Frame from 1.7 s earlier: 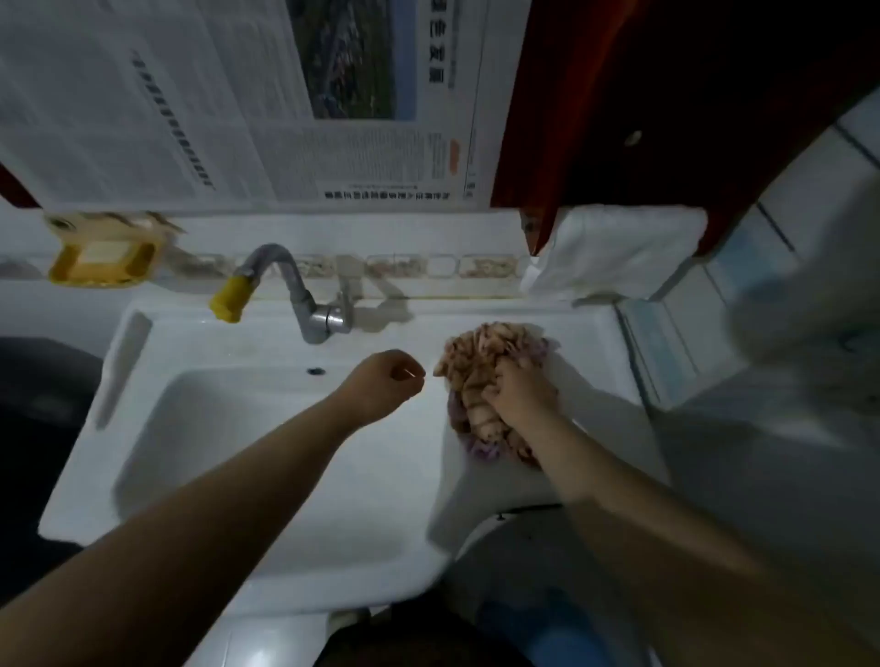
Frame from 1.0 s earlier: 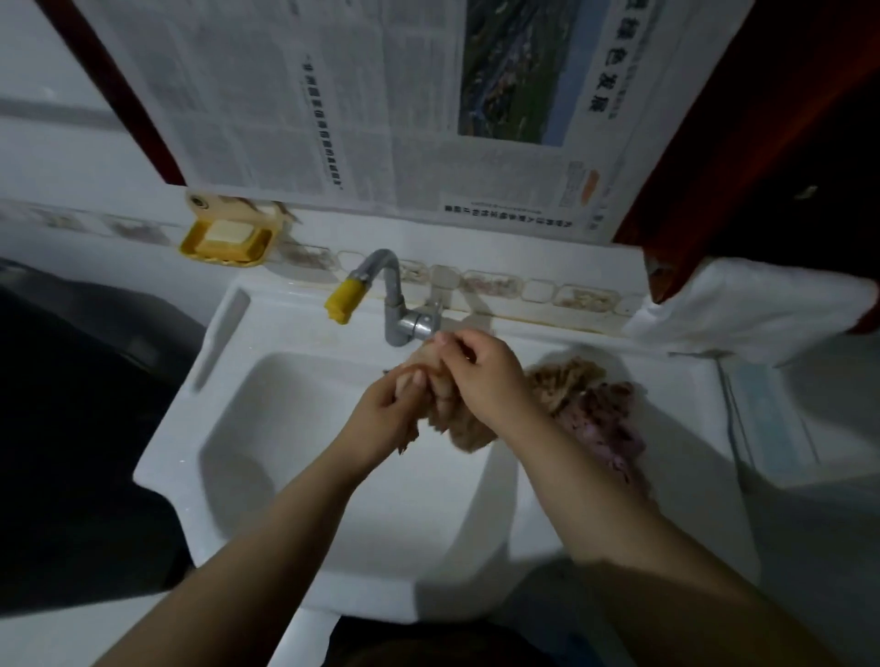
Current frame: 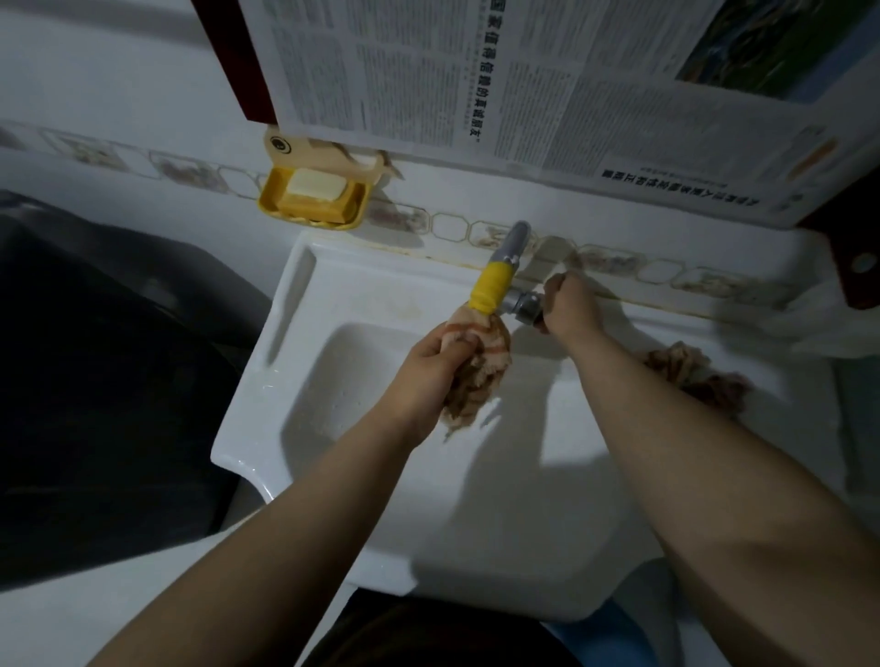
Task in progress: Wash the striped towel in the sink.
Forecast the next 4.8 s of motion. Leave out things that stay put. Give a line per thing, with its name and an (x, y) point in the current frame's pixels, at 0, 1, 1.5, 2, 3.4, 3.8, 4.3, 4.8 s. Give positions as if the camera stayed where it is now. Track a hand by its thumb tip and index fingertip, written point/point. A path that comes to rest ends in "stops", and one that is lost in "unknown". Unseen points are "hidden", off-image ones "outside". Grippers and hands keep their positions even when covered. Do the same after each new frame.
pink striped towel: (476, 364) (480, 365) (483, 368) (484, 369) (460, 378) (468, 409) (437, 366) (467, 367)
left hand: (469, 337)/(484, 332) (466, 333)/(482, 327) (468, 335)/(484, 331) (466, 335)/(483, 333) (412, 319)/(417, 352) (446, 311)/(470, 329) (434, 328)/(453, 330) (427, 300)/(459, 334)
right hand: (545, 284)/(545, 298) (524, 307)/(554, 291) (548, 286)/(552, 296) (545, 292)/(550, 299) (474, 306)/(470, 302) (440, 301)/(450, 329) (446, 328)/(455, 347) (471, 302)/(465, 318)

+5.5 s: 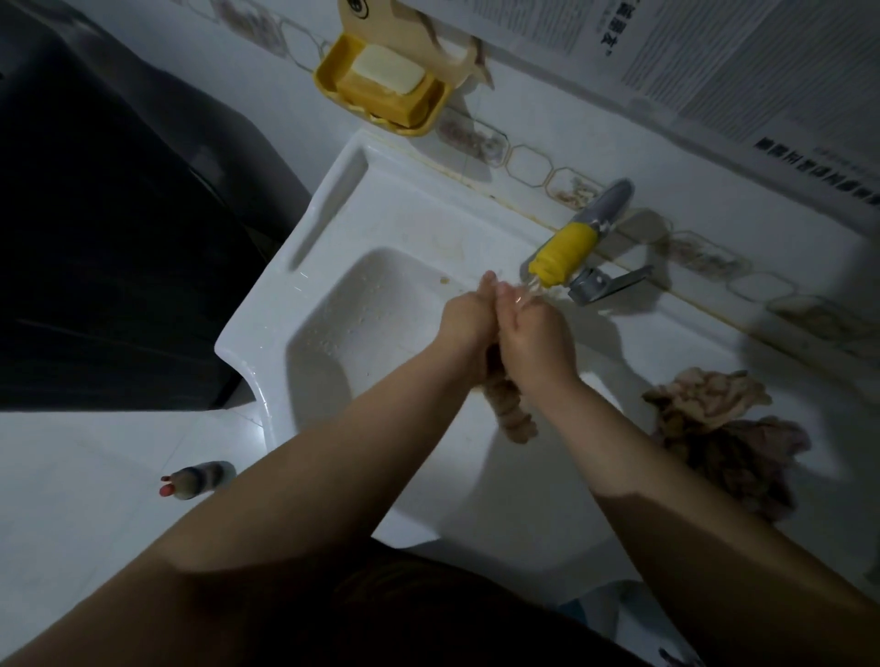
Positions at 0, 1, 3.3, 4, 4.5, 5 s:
pink striped towel: (506, 396) (487, 330) (487, 363) (486, 348) (477, 329) (488, 403)
left hand: (496, 274)/(511, 307) (471, 285)/(496, 318) (483, 274)/(500, 314) (471, 354)/(455, 347) (454, 293)/(466, 324) (484, 318)/(473, 311)
right hand: (506, 277)/(504, 308) (543, 281)/(535, 296) (511, 278)/(497, 301) (495, 347)/(500, 338) (522, 298)/(529, 312) (490, 287)/(483, 314)

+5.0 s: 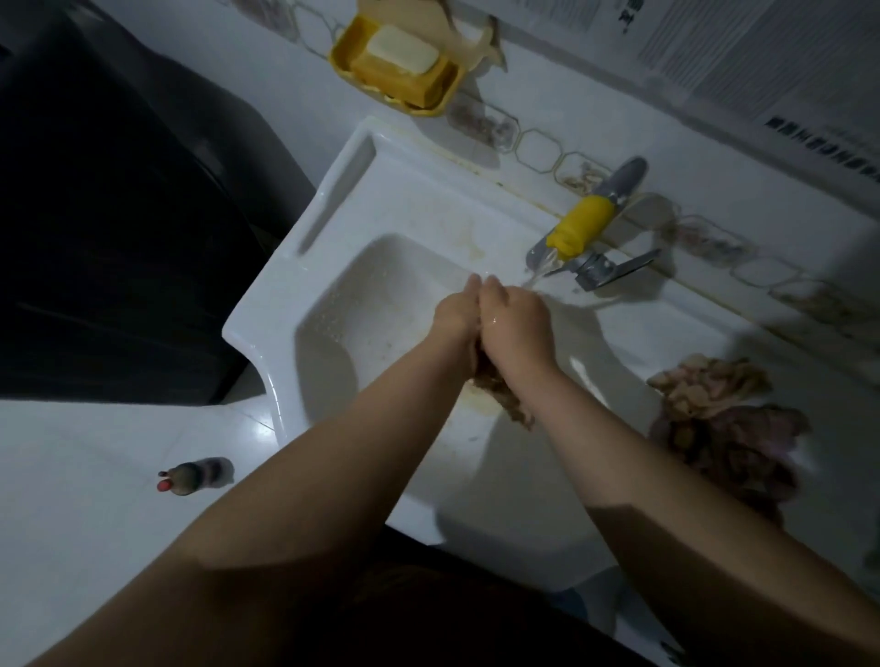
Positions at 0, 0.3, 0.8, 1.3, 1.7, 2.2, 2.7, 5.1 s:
pink striped towel: (498, 385) (485, 366) (492, 337) (491, 364) (512, 353) (489, 338) (466, 359) (497, 347)
left hand: (494, 301)/(482, 295) (503, 299)/(498, 306) (496, 273)/(516, 317) (501, 286)/(511, 315) (503, 295)/(528, 326) (475, 302)/(494, 323) (470, 318)/(480, 332) (498, 275)/(505, 302)
right hand: (502, 268)/(492, 297) (509, 269)/(498, 296) (542, 261)/(526, 296) (499, 265)/(494, 302) (518, 257)/(524, 285) (534, 253)/(524, 271) (484, 355)/(481, 360) (516, 277)/(497, 310)

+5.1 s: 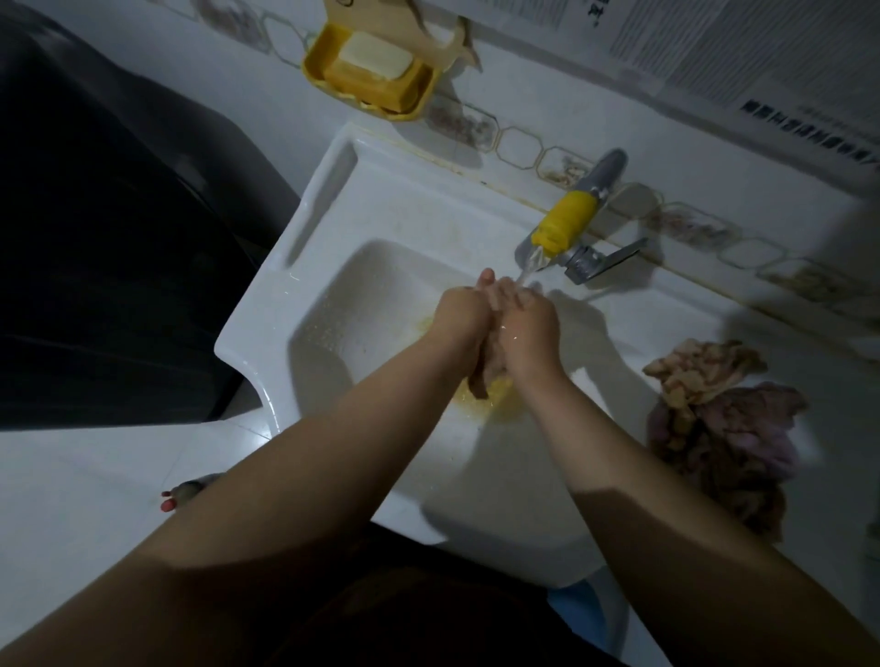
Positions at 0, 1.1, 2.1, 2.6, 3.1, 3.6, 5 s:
pink striped towel: (491, 347) (484, 360) (441, 386) (434, 381) (452, 322) (468, 368) (473, 364)
left hand: (488, 274)/(496, 301) (491, 287)/(497, 299) (463, 353)/(450, 364) (444, 363)/(439, 369) (412, 309)/(423, 316) (465, 272)/(474, 284) (491, 288)/(489, 296)
right hand: (505, 275)/(489, 310) (488, 275)/(487, 310) (458, 372)/(466, 366) (469, 356)/(467, 352) (484, 295)/(473, 307) (480, 275)/(470, 301) (488, 260)/(475, 297)

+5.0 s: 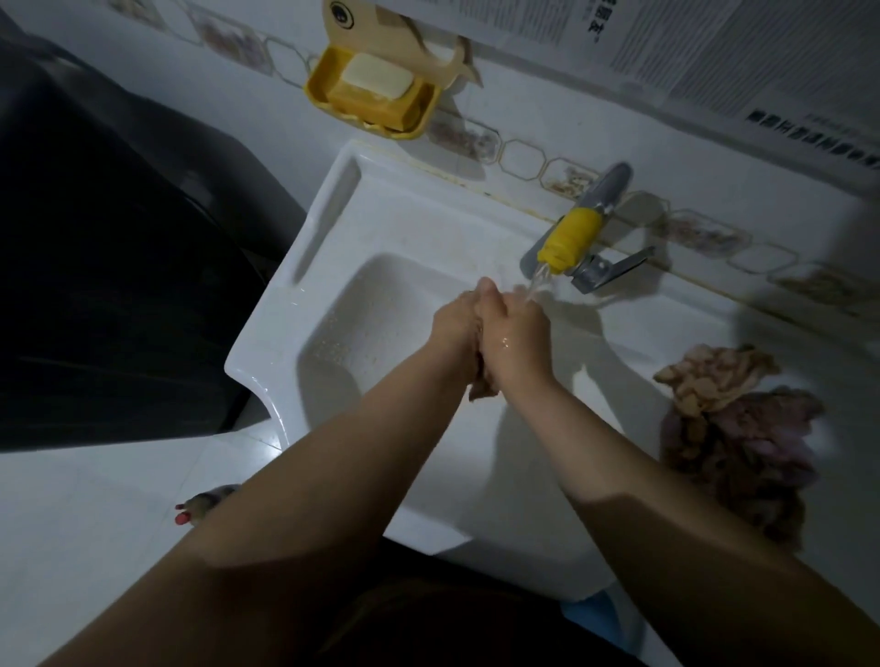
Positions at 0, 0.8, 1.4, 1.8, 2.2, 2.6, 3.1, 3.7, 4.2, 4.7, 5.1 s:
pink striped towel: (481, 377) (484, 350) (494, 328) (512, 333) (457, 339) (496, 334) (482, 344) (485, 350) (477, 302) (508, 334) (543, 348)
left hand: (497, 300)/(495, 307) (486, 296)/(488, 345) (463, 312)/(460, 327) (479, 335)/(479, 332) (423, 253)/(442, 269) (482, 291)/(515, 300) (479, 273)/(488, 266) (455, 284)/(515, 305) (470, 311)/(495, 321) (509, 319)/(523, 352) (558, 376)/(539, 375)
right hand: (493, 274)/(481, 310) (525, 279)/(517, 313) (542, 268)/(517, 282) (502, 295)/(466, 302) (531, 348)/(532, 361) (495, 289)/(483, 285) (485, 343)/(477, 367) (510, 277)/(495, 277) (459, 334)/(446, 324) (509, 253)/(502, 279) (596, 283)/(622, 303)

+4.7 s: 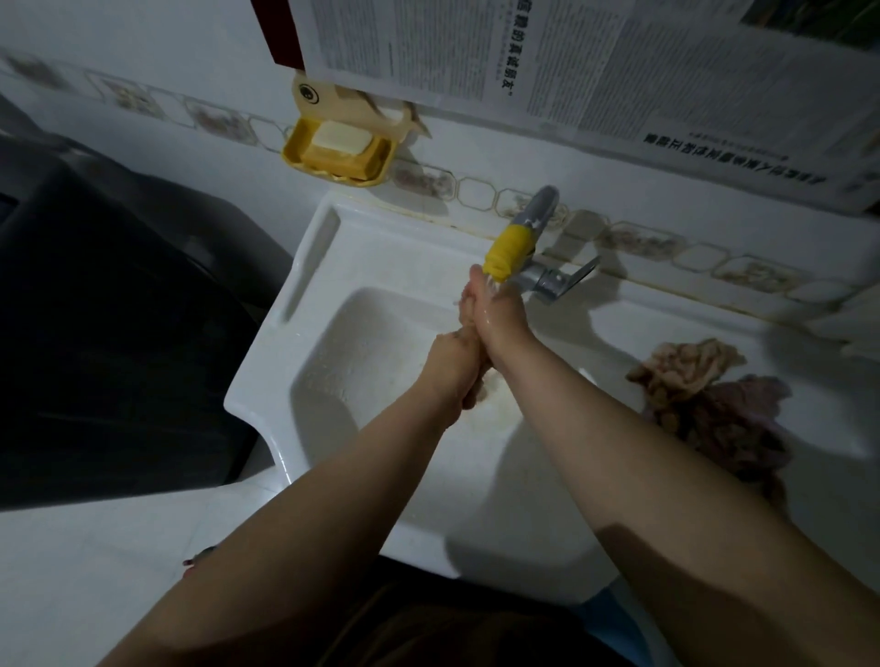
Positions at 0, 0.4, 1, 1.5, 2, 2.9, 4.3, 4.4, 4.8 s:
pink striped towel: (476, 344) (511, 355) (481, 366) (477, 385) (430, 373) (448, 380) (462, 380) (459, 374) (468, 373)
left hand: (475, 331)/(490, 359) (522, 376)/(507, 379) (404, 332)/(409, 342) (440, 381)/(447, 430) (423, 365)/(440, 366) (454, 354)/(428, 345) (458, 360)/(461, 330) (477, 352)/(482, 318) (483, 318)/(488, 305)
right hand: (469, 273)/(464, 295) (552, 292)/(582, 310) (534, 426)/(545, 417) (505, 348)/(510, 356) (489, 414)/(477, 333) (413, 409)/(439, 400) (448, 395)/(465, 406) (442, 399)/(456, 402) (417, 372)/(458, 374)

